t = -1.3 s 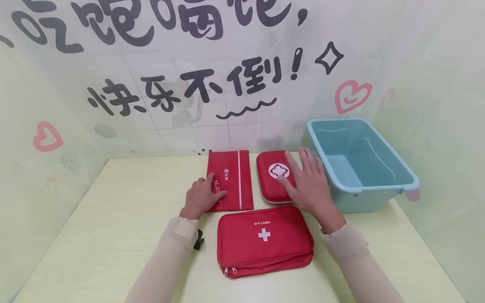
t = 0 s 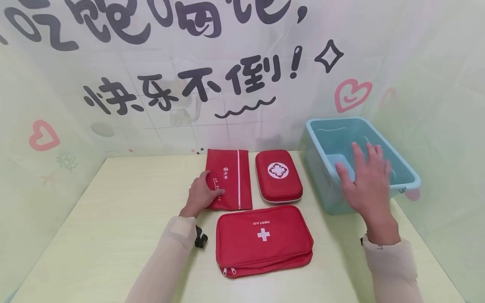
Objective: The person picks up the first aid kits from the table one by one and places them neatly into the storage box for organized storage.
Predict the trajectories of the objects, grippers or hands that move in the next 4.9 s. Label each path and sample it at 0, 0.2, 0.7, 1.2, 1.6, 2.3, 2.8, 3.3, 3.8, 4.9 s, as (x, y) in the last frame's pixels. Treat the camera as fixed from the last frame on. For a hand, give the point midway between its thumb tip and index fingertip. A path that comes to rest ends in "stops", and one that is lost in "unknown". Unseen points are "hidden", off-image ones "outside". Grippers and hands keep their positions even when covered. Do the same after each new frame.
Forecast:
flat red pouch with white stripe: (229, 179) (228, 179) (230, 180) (229, 180) (230, 181) (232, 178) (233, 174) (237, 166) (245, 158) (279, 145)
left hand: (210, 181) (209, 180) (209, 180) (210, 179) (212, 180) (213, 176) (214, 170) (217, 160) (222, 152) (255, 136)
right hand: (339, 154) (357, 154) (387, 160) (401, 166) (400, 169) stops

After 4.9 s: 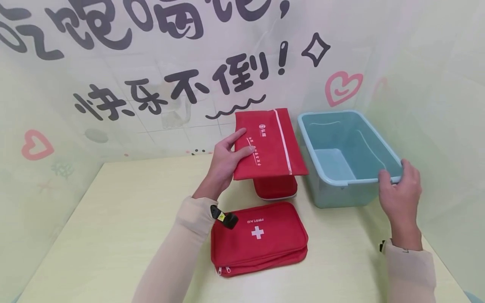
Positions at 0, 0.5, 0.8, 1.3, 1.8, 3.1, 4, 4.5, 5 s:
flat red pouch with white stripe: (268, 143) (285, 139) (295, 139) (313, 141) (329, 144) (339, 145) (340, 148) (344, 149) (337, 153)
left hand: (243, 136) (260, 131) (272, 131) (291, 133) (307, 134) (321, 136) (327, 140) (333, 140) (335, 144)

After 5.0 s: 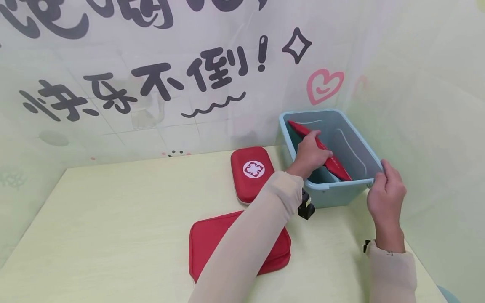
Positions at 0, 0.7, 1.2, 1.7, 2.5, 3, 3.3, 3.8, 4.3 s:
flat red pouch with white stripe: (321, 151) (309, 163) stops
left hand: (318, 142) (318, 143) (286, 122) (258, 125) (228, 145) (225, 152) (227, 159) (234, 167) (238, 170)

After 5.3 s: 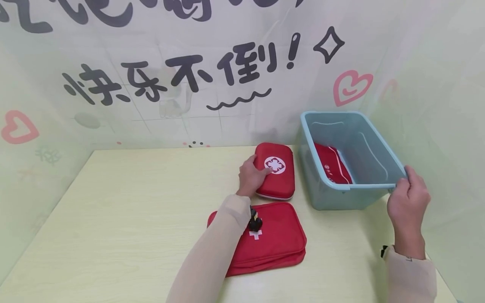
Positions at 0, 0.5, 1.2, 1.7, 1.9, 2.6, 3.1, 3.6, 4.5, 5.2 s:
small red hard case with round emblem: (274, 170) (274, 171) (274, 159) (273, 144) (273, 138) (294, 125) (315, 127) (333, 130) (348, 138) (352, 146)
left hand: (257, 162) (253, 161) (249, 151) (247, 138) (247, 133) (263, 119) (286, 119) (303, 119) (323, 124) (331, 130)

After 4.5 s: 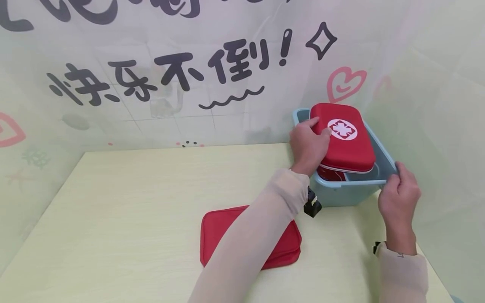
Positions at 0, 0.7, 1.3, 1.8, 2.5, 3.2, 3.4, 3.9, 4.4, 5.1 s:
small red hard case with round emblem: (342, 136) (346, 144) (333, 159) (327, 165) stops
left hand: (317, 122) (324, 128) (328, 136) (326, 130) (299, 125) (259, 134) (254, 139) (245, 144) (240, 152) (244, 171)

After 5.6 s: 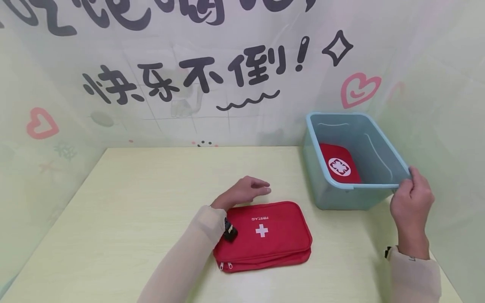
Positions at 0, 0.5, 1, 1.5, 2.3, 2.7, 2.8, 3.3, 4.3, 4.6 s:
large red first aid bag with white cross: (262, 236) (262, 236) (262, 236) (262, 235) (262, 236) (262, 234) (263, 230) (268, 213) (271, 187) (273, 176)
left hand: (263, 188) (263, 203) (263, 213) (262, 213) (260, 213) (260, 206) (260, 202) (260, 186) (252, 162) (250, 153)

